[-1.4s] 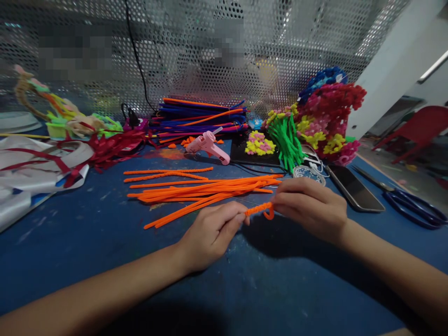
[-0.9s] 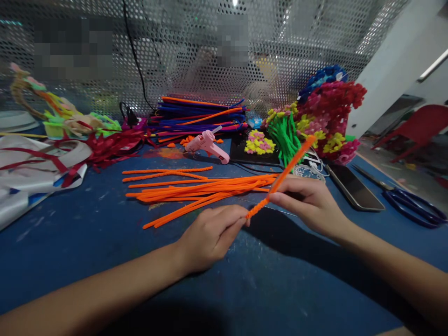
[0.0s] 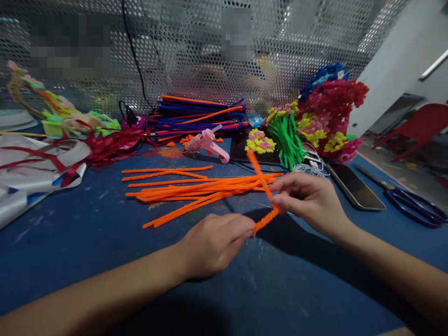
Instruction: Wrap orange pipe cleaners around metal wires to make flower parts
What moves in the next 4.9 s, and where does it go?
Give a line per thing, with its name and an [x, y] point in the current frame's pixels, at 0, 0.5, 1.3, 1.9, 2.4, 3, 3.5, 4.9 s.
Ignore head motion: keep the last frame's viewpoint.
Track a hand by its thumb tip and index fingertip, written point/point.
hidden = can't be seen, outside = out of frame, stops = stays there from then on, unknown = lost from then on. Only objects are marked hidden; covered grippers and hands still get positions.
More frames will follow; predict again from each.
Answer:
orange pipe cleaner wound on wire: [265, 221] [261, 213] [262, 212] [256, 217] [259, 220] [255, 216] [259, 223] [256, 213]
left hand: [246, 232]/[253, 237] [244, 219]/[250, 231] [244, 219]/[250, 229] [251, 226]/[248, 222] [258, 218]/[255, 241] [255, 209]/[248, 233] [254, 228]/[244, 246] [252, 209]/[242, 232]
right hand: [270, 199]/[271, 194] [287, 212]/[273, 215] [272, 205]/[276, 215] [265, 222]/[258, 229] [270, 222]/[263, 225] [271, 222]/[259, 222] [261, 219]/[259, 207] [269, 218]/[260, 215]

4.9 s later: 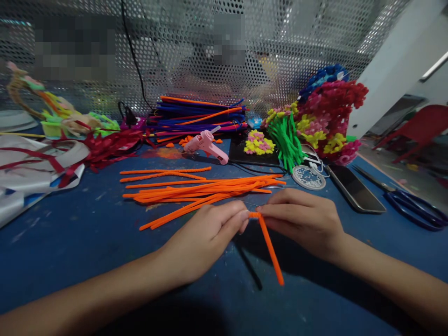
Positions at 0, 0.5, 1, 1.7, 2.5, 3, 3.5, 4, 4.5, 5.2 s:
orange pipe cleaner wound on wire: [253, 216] [254, 217] [253, 222] [253, 222] [258, 230] [259, 228] [256, 222] [253, 217] [255, 220] [258, 228]
left hand: [250, 212]/[239, 235] [246, 222]/[240, 234] [254, 226]/[255, 256] [248, 224]/[247, 246] [254, 230]/[252, 256] [247, 235]/[250, 251] [250, 225]/[249, 247] [251, 218]/[247, 241] [253, 221]/[249, 245] [243, 236]/[245, 245]
right hand: [267, 221]/[257, 218] [259, 215]/[261, 216] [266, 230]/[251, 226] [260, 233]/[255, 231] [271, 234]/[258, 240] [258, 222]/[264, 216] [272, 228]/[259, 230] [268, 217]/[254, 218] [271, 221]/[257, 224] [258, 220]/[268, 234]

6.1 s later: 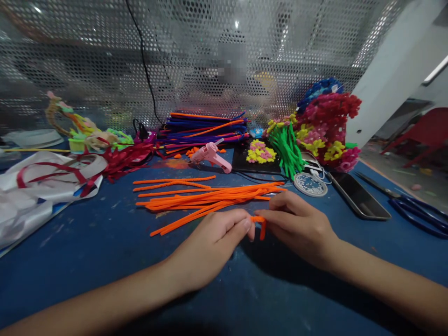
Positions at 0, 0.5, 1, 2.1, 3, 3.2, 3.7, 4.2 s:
orange pipe cleaner wound on wire: [255, 219] [258, 225] [255, 229] [252, 225] [251, 226] [252, 227] [250, 223] [251, 223]
left hand: [253, 221]/[250, 243] [243, 233]/[245, 237] [256, 229]/[251, 251] [253, 225]/[247, 247] [254, 227]/[246, 251] [253, 224]/[246, 248] [250, 220]/[244, 240] [252, 225]/[245, 246]
right hand: [271, 218]/[256, 220] [259, 217]/[268, 232] [266, 223]/[266, 219] [259, 229]/[253, 226] [260, 227]/[254, 223] [265, 230]/[254, 227] [260, 227]/[252, 226] [257, 219]/[255, 205]

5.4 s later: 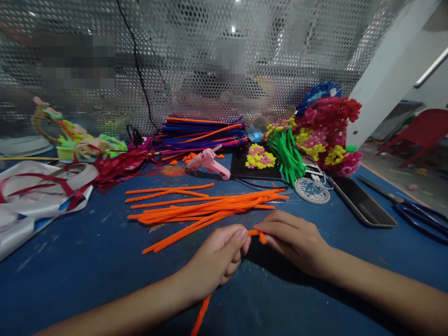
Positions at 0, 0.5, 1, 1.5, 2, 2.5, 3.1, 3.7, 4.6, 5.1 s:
left hand: [250, 229]/[245, 250] [253, 237]/[247, 261] [251, 231]/[247, 252] [248, 225]/[244, 248] [249, 230]/[245, 252] [246, 225]/[241, 247] [244, 226]/[240, 248] [246, 228]/[242, 249] [249, 233]/[244, 256] [249, 228]/[243, 249]
right hand: [265, 240]/[254, 235] [261, 228]/[255, 219] [270, 247]/[261, 248] [262, 233]/[256, 240] [260, 225]/[256, 220] [265, 237]/[263, 244] [259, 222]/[258, 236] [261, 228]/[256, 229] [271, 236]/[258, 229] [276, 229]/[259, 223]

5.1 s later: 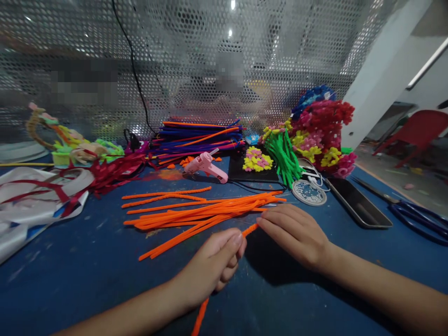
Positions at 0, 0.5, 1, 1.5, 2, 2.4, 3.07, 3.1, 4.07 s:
orange pipe cleaner wound on wire: [246, 232] [247, 238] [249, 243] [250, 242] [245, 242] [246, 249] [247, 253] [248, 253] [250, 249]
left hand: [246, 232]/[240, 254] [246, 233]/[241, 255] [248, 238]/[242, 262] [249, 244]/[251, 264] [245, 240]/[243, 260] [244, 241]/[239, 264] [249, 246]/[245, 269] [249, 246]/[245, 269] [250, 244]/[249, 262]
right hand: [273, 233]/[256, 227] [267, 236]/[256, 238] [281, 256]/[259, 245] [285, 253]/[262, 245] [268, 256]/[253, 252] [256, 252]/[248, 255] [273, 273]/[253, 266] [274, 274]/[254, 268] [270, 247]/[263, 223]

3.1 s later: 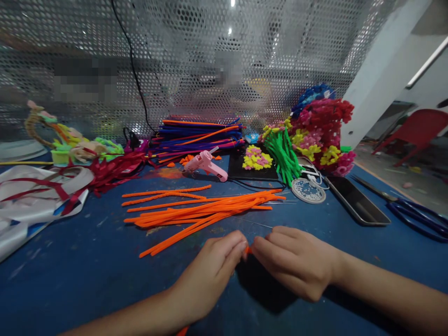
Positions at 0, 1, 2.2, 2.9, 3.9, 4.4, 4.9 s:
orange pipe cleaner wound on wire: [247, 249] [251, 247] outside outside [150, 193] [151, 199] [153, 201]
blue-handled scissors: [398, 205] [398, 205] [332, 301] [301, 308] [290, 287] [284, 294] [284, 294]
left hand: [249, 243]/[244, 266] [249, 241]/[248, 259] [243, 245]/[244, 252] [248, 254]/[245, 260] [135, 154]/[134, 156] [157, 187]/[163, 174] [157, 209]/[165, 201]
right hand: [273, 270]/[253, 264] [269, 244]/[262, 220] [321, 323]/[328, 317] [279, 321]/outside [282, 294]/[299, 284] [250, 232]/[252, 226] unknown

